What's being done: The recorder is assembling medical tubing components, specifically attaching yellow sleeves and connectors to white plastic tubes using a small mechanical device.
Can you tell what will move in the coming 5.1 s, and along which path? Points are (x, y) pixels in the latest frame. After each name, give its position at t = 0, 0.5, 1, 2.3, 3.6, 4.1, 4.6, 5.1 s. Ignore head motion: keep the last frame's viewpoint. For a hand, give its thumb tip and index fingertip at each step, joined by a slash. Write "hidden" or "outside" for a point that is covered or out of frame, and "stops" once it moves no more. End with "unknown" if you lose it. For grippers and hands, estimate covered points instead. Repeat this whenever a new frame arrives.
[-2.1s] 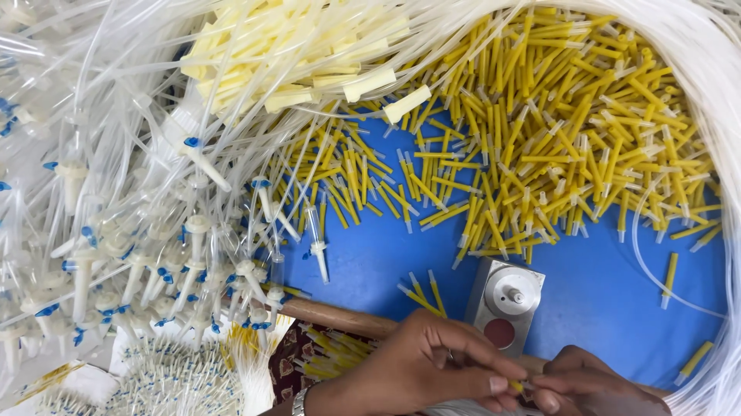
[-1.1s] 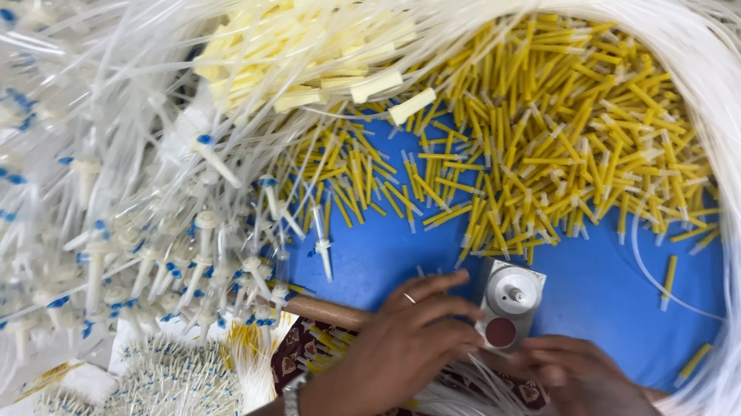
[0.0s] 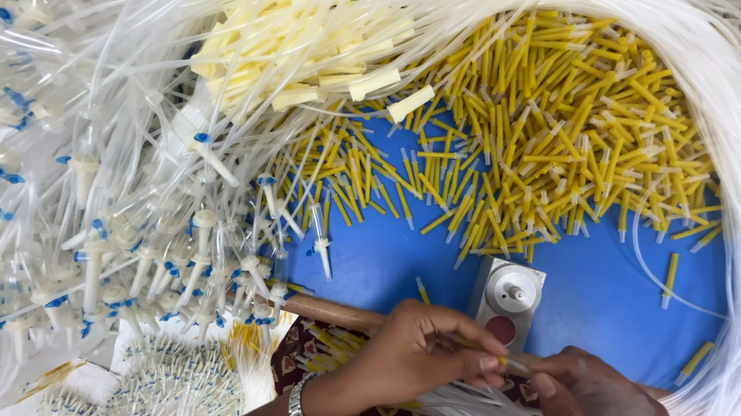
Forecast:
bundle of clear plastic tubes: (600, 395) (598, 404) (582, 391) (607, 407) (588, 401) (597, 382) (565, 381) (615, 407)
yellow sleeve with clear connector: (484, 352) (509, 377) hidden hidden hidden hidden hidden hidden
yellow sleeve with clear connector: hidden hidden hidden (416, 277) (416, 277) (416, 277) (475, 319) (496, 369)
left hand: (488, 359)/(496, 350) (500, 377)/(515, 374) (494, 365)/(503, 354) (503, 371)/(517, 364) (497, 369)/(509, 362) (418, 343)/(419, 321) (462, 333)/(468, 315) (498, 374)/(512, 368)
right hand: (530, 383)/(510, 381) (517, 395)/(508, 394) (528, 371)/(519, 369) (540, 385)/(538, 368) (525, 376)/(514, 360) (546, 353)/(548, 352) (530, 372)/(535, 367) (536, 387)/(536, 374)

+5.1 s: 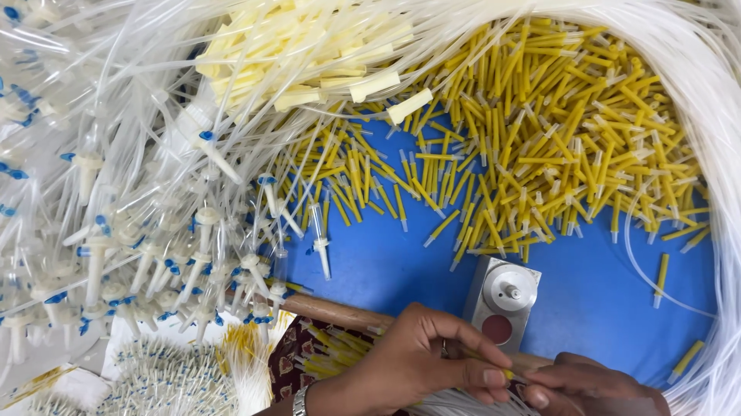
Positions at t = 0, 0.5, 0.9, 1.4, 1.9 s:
bundle of clear plastic tubes: (608, 404) (596, 407) (585, 408) (593, 403) (588, 402)
left hand: (493, 370)/(506, 364) (510, 372)/(520, 363) (511, 362)/(521, 351) (507, 358)/(518, 347) (508, 367)/(517, 355)
right hand: (531, 386)/(531, 373) (524, 383)/(502, 359) (536, 368)/(524, 356) (530, 360)/(522, 355) (538, 364)/(526, 354)

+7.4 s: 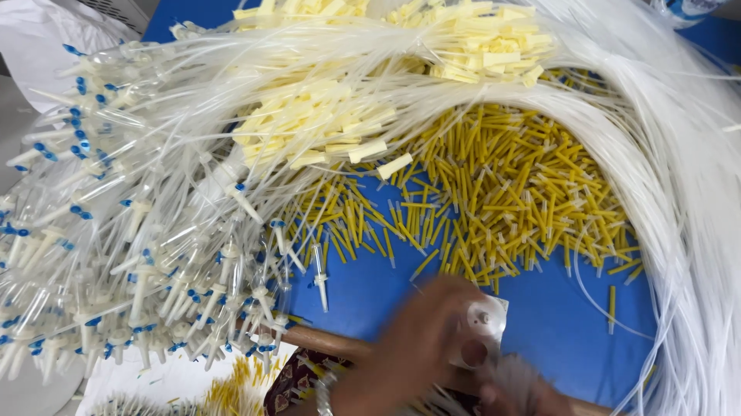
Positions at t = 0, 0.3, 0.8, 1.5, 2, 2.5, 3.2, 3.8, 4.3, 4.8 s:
bundle of clear plastic tubes: (515, 379) (531, 375) (559, 390) (541, 395) (576, 382) (554, 373) (569, 396) (566, 396) (543, 385) (547, 382)
yellow sleeve with clear connector: (424, 265) (426, 275) (464, 363) hidden hidden hidden hidden hidden hidden hidden
yellow sleeve with clear connector: hidden hidden hidden hidden hidden hidden (429, 261) (429, 261) (428, 260) (445, 329)
left hand: (476, 332)/(468, 310) (414, 283)/(406, 279) (465, 366)/(477, 359) (471, 378)/(481, 369) (437, 379)/(444, 372) (424, 294)/(413, 293) (469, 385)/(483, 377) (483, 384)/(490, 375) (435, 285)/(415, 274) (429, 333)/(439, 321)
right hand: (490, 388)/(492, 369) (504, 380)/(508, 368) (508, 387)/(512, 390) (495, 392)/(475, 381) (528, 377)/(510, 365) (505, 367)/(518, 361) (505, 402)/(490, 386) (499, 389)/(488, 395) (504, 374)/(509, 365) (506, 386)/(511, 370)

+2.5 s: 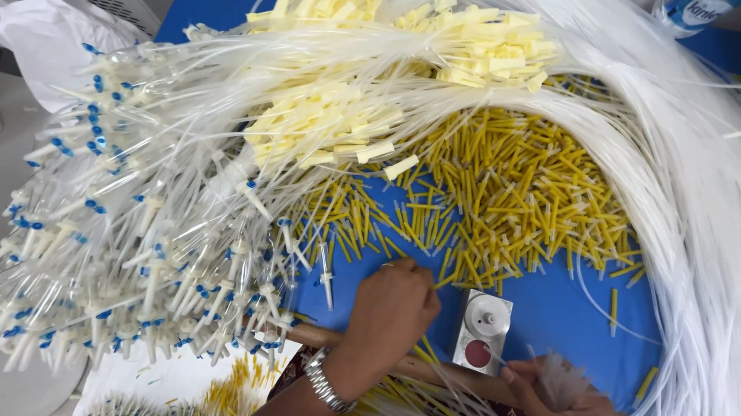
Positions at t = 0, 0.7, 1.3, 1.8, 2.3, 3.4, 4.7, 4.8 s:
bundle of clear plastic tubes: (558, 379) (574, 403) (571, 403) (547, 392) (552, 389) (593, 413) (575, 399) (575, 402)
yellow sleeve with clear connector: hidden (435, 265) (435, 265) (434, 264) (451, 333) (495, 392) hidden hidden
left hand: (429, 298)/(419, 296) (474, 389)/(489, 382) (488, 389)/(495, 380) (441, 289)/(421, 277) (435, 337)/(445, 325) (486, 391)/(499, 387) (425, 359)/(432, 353) (410, 312)/(419, 304)
right hand: (509, 373)/(522, 367) (508, 407)/(493, 391) (503, 395)/(492, 401) (508, 379)/(513, 370) (510, 392)/(515, 376) (520, 403)/(511, 398) (544, 386)/(530, 373) (546, 386)/(529, 367)

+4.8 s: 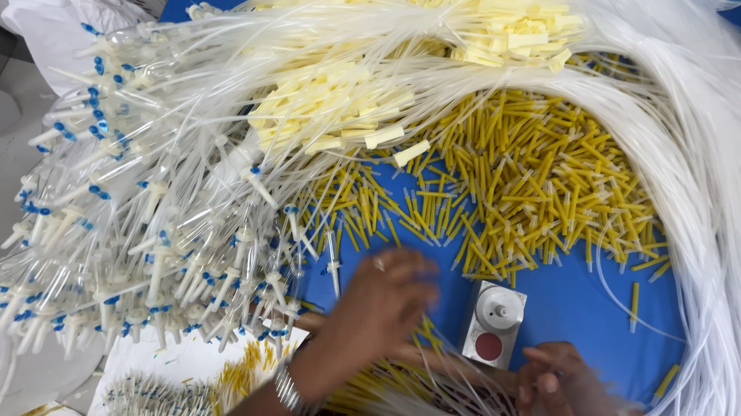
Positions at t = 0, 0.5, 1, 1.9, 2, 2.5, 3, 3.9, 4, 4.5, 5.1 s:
bundle of clear plastic tubes: (585, 395) (562, 381) (598, 407) (591, 398) (595, 393) (575, 387) (583, 401) (571, 413) (570, 411) (577, 394) (560, 392)
yellow sleeve with clear connector: hidden (455, 301) (499, 391) hidden hidden hidden hidden hidden hidden hidden hidden
yellow sleeve with clear connector: hidden hidden hidden hidden hidden (440, 253) (460, 350) hidden hidden hidden hidden
left hand: (417, 304)/(427, 296) (444, 303)/(452, 284) (482, 387)/(498, 381) (465, 362)/(473, 353) (442, 351)/(450, 343) (426, 259)/(435, 255) (468, 358)/(455, 343) (492, 389)/(499, 376) (495, 388)/(499, 374) (465, 286)/(445, 280) (427, 291)/(430, 279)
right hand: (555, 379)/(538, 360) (513, 378)/(525, 358) (533, 406)/(509, 388) (530, 384)/(512, 382) (564, 374)/(548, 361) (525, 374)/(529, 369) (525, 388)/(523, 377) (513, 397)/(490, 382) (512, 400)/(495, 392) (532, 377)/(526, 357) (513, 385)/(517, 396)

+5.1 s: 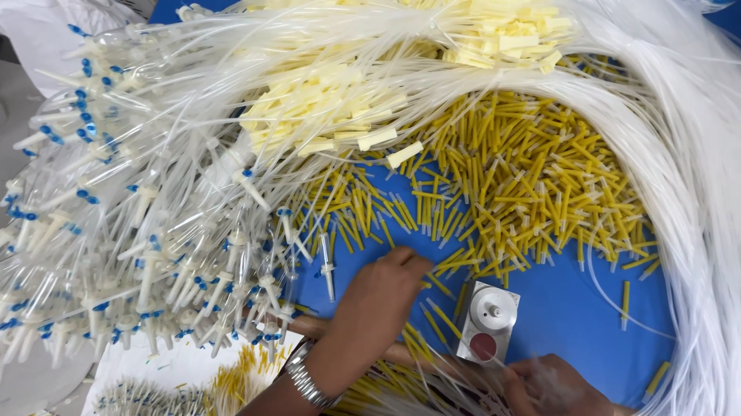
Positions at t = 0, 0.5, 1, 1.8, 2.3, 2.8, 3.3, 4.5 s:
bundle of clear plastic tubes: (553, 387) (592, 404) (595, 410) (574, 404) (578, 396) (564, 391) (564, 393) (566, 412)
yellow sleeve with clear connector: (424, 284) (483, 372) (491, 391) hidden hidden hidden hidden hidden
yellow sleeve with clear connector: hidden (421, 293) (421, 293) (421, 293) (421, 293) (433, 311) (448, 341) hidden
left hand: (419, 289)/(422, 277) (467, 380)/(479, 358) (478, 387)/(490, 383) (476, 378)/(484, 372) (438, 359)/(446, 352) (415, 325)/(425, 313) (442, 350)/(438, 338) (475, 386)/(485, 377)
right hand: (507, 381)/(511, 392) (520, 392)/(511, 381) (513, 399)/(504, 396) (510, 388)/(504, 381) (528, 375)/(516, 372) (508, 377)/(507, 375) (508, 380)/(509, 371) (503, 395)/(493, 380)

